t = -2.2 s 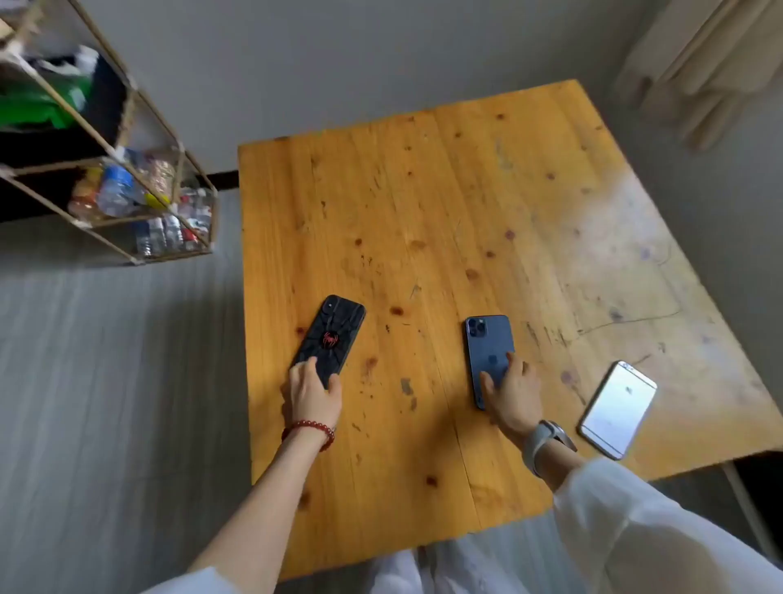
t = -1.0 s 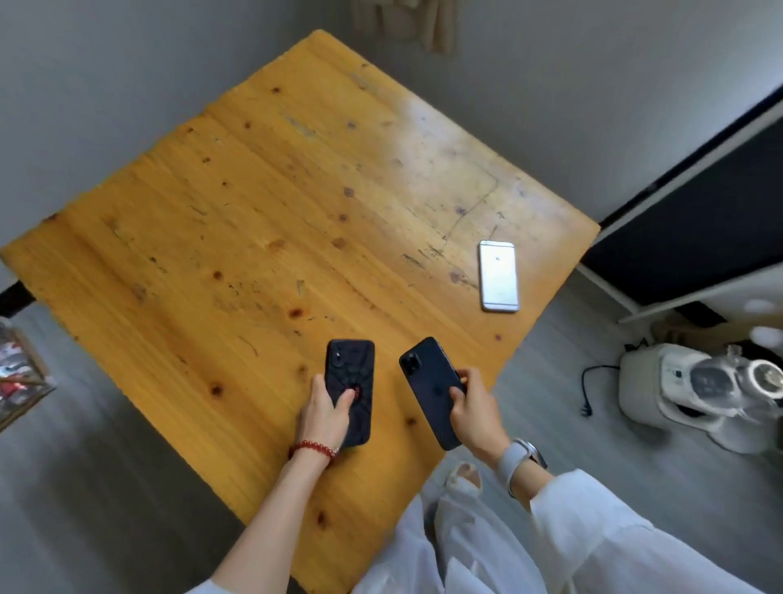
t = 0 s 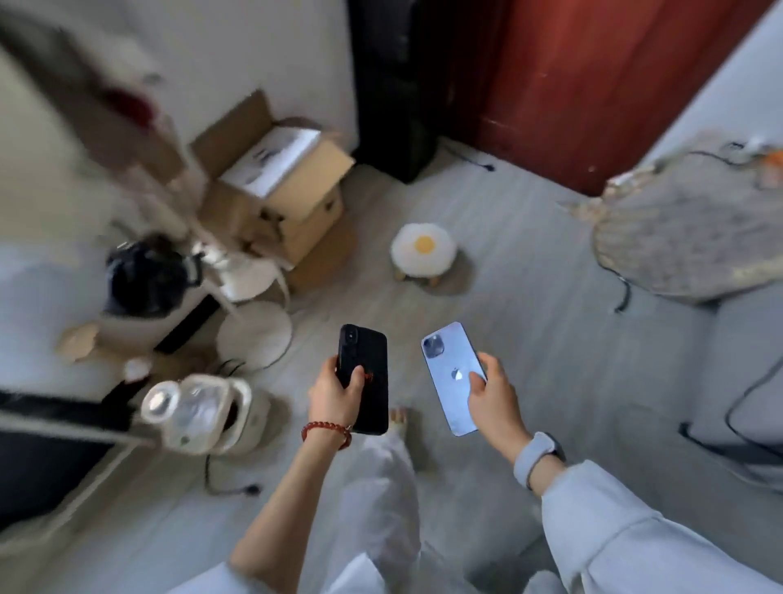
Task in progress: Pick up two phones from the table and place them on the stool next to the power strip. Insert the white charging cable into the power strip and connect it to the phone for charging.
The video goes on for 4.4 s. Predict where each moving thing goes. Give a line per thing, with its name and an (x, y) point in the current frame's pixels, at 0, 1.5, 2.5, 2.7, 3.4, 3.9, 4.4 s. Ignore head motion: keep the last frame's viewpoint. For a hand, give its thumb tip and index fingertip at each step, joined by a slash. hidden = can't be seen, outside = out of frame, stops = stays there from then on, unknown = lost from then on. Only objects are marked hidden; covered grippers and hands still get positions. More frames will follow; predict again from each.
black phone with spider case: (363, 378) (754, 162) (723, 176) stops
blue phone: (455, 377) outside (781, 172) stops
left hand: (358, 365)/(348, 361) (762, 146)/(748, 150) (762, 172)/(747, 163) outside outside outside outside
right hand: (477, 374)/(472, 357) outside outside outside outside outside outside

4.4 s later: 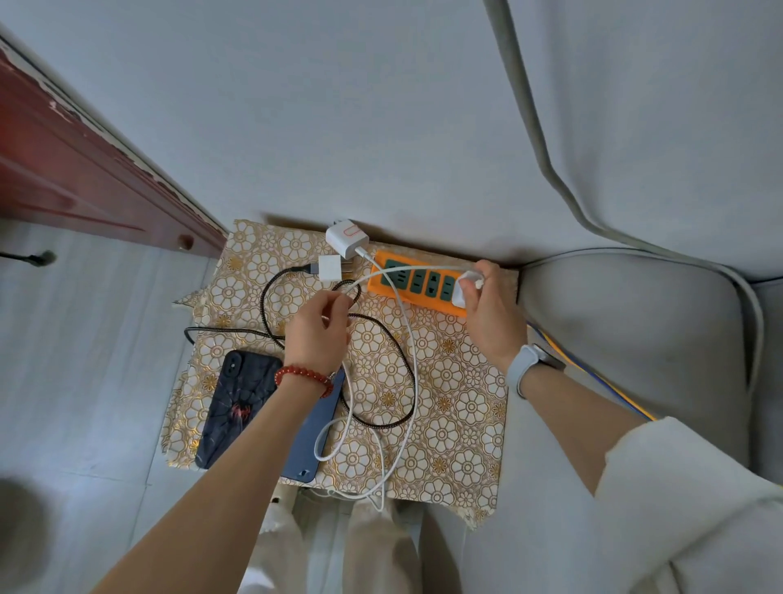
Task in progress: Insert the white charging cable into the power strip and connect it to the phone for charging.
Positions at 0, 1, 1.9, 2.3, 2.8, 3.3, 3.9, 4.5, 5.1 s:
blue phone: (312, 435) (312, 435) (312, 435) (312, 435) (312, 435) (312, 435) (312, 399) (292, 395) (185, 374)
white charger with cable: (466, 289) (471, 310) (457, 330) (456, 317) (453, 312) (453, 308) (463, 296) (471, 307) (484, 316)
left hand: (341, 293)/(350, 300) (352, 470)/(371, 465) (306, 487)/(321, 507) (179, 426)/(192, 429) (258, 456)/(278, 432) (302, 562)/(317, 556) (337, 426)/(280, 373) (316, 376)/(259, 361) (229, 356)/(72, 326)
right hand: (468, 276)/(472, 267) (393, 424)/(383, 414) (361, 403)/(349, 392) (338, 494)/(343, 488) (338, 518)/(307, 510) (398, 406)/(396, 400) (412, 437)/(401, 446) (386, 457)/(378, 446) (410, 470)/(403, 452)

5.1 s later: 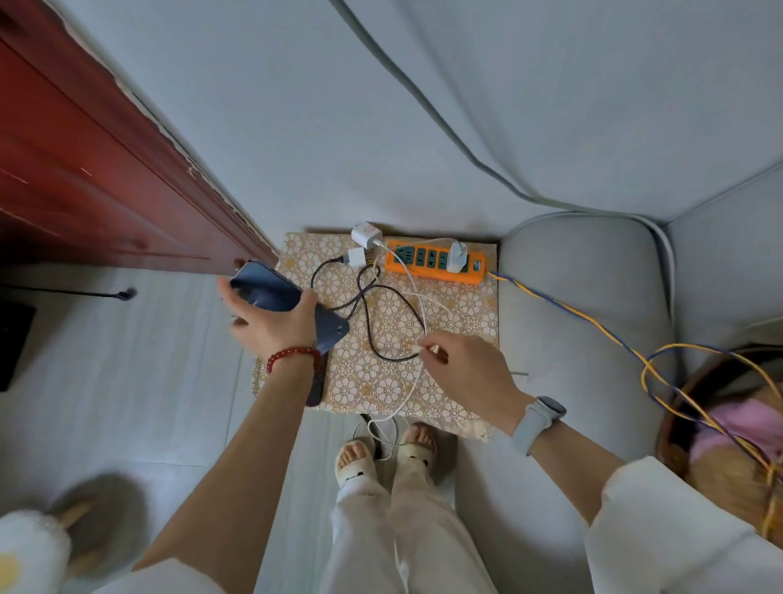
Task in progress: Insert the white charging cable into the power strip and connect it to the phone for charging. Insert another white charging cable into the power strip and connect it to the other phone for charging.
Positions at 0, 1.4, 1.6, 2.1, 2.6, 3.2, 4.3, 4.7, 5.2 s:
blue phone: (288, 305) (352, 334) (358, 341) (428, 306) (475, 322) (472, 377) (466, 373) stops
left hand: (311, 291)/(229, 281) (355, 306)/(319, 314) (365, 315)/(320, 316) (397, 368)/(383, 330) (388, 395)/(385, 395) (400, 412)/(403, 403) (312, 382)/(307, 361) (309, 370)/(302, 348) (314, 360)/(305, 340)
right hand: (421, 341)/(417, 339) (408, 347)/(412, 350) (406, 370)/(413, 376) (441, 338)/(432, 335) (495, 355)/(490, 355) (488, 412)/(490, 391) (398, 358)/(392, 348) (397, 286)/(397, 276) (406, 257)/(402, 260)

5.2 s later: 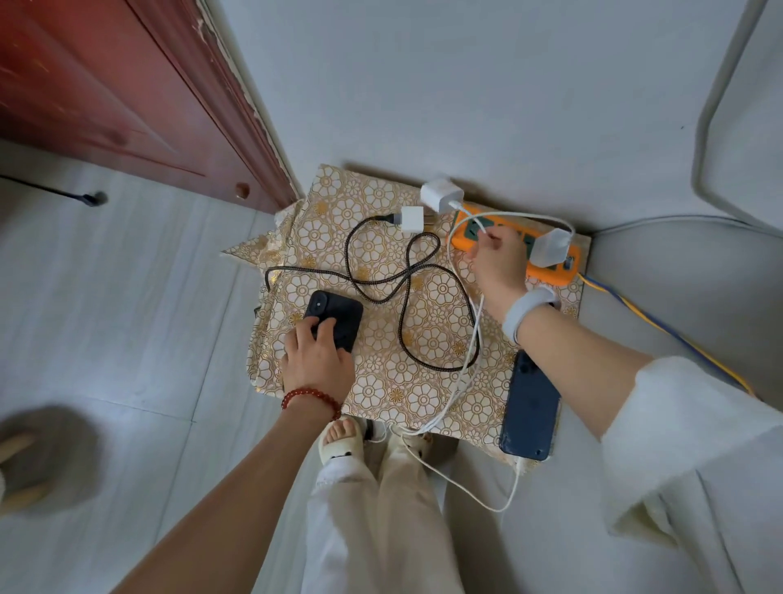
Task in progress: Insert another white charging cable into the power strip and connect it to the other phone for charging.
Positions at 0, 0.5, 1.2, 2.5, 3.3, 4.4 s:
white charger with cable: (442, 195) (468, 234) (512, 299) (508, 305) (503, 298) (509, 303)
left hand: (338, 348)/(328, 317) (484, 392)/(491, 365) (436, 301)/(448, 314) (448, 370)/(469, 395) (240, 351)/(261, 353) (405, 427)/(421, 433)
right hand: (488, 234)/(477, 236) (501, 273)/(498, 275) (454, 422)/(432, 417) (529, 226)/(505, 229) (530, 330)/(537, 351) (461, 318)/(436, 336)

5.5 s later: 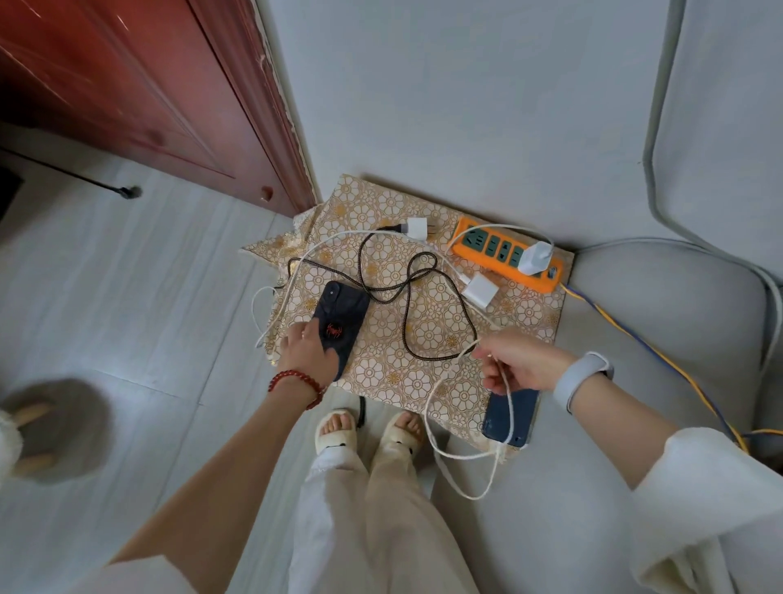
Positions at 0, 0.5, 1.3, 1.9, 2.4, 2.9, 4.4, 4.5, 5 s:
black phone with spider case: (335, 328) (339, 317) (362, 324) (360, 325) (365, 333) (362, 332) (365, 362) stops
white charger with cable: (480, 290) (480, 290) (488, 290) (485, 289) (484, 287) (474, 287) (493, 229) (494, 233) (507, 228)
left hand: (328, 349)/(315, 320) (363, 344)/(308, 310) (373, 295)/(383, 327) (381, 297)/(380, 325) (393, 315)/(373, 339) (388, 351)/(338, 328) (477, 217)/(470, 220) (480, 221)/(474, 225) (460, 247)/(460, 218)
right hand: (482, 357)/(473, 361) (482, 409)/(490, 427) (423, 343)/(434, 368) (430, 365)/(440, 377) (409, 375)/(423, 378) (469, 296)/(484, 272) (499, 251)/(497, 206) (496, 251)/(482, 213) (495, 239)/(510, 222)

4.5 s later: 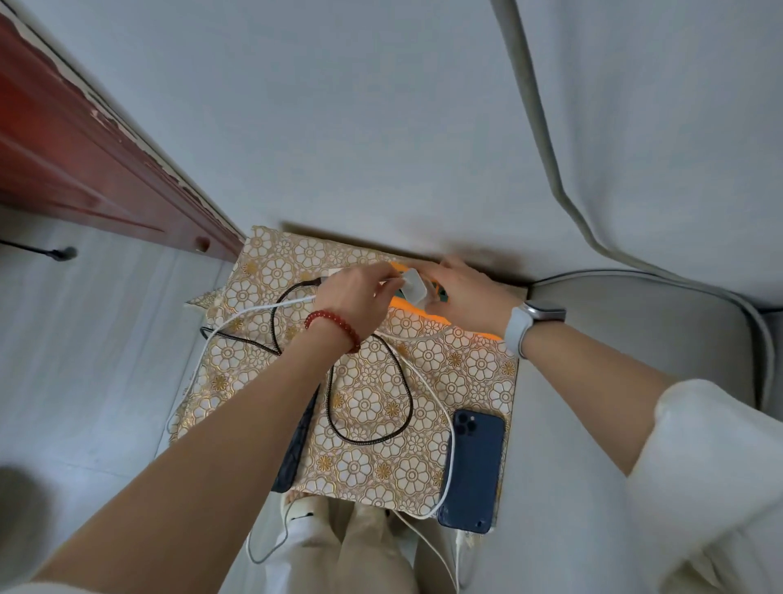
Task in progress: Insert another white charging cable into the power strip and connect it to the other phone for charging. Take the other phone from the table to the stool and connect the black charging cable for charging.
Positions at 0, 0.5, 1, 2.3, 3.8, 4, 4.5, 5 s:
white charger with cable: (414, 287) (431, 277) (439, 275) (441, 293) hidden hidden hidden hidden
left hand: (398, 272)/(396, 275) (378, 305)/(377, 270) (365, 274)/(372, 265) (346, 300)/(346, 300) outside unknown
right hand: (424, 304)/(405, 259) (423, 289)/(440, 266) (434, 299)/(450, 269) (438, 306)/(449, 274) outside unknown

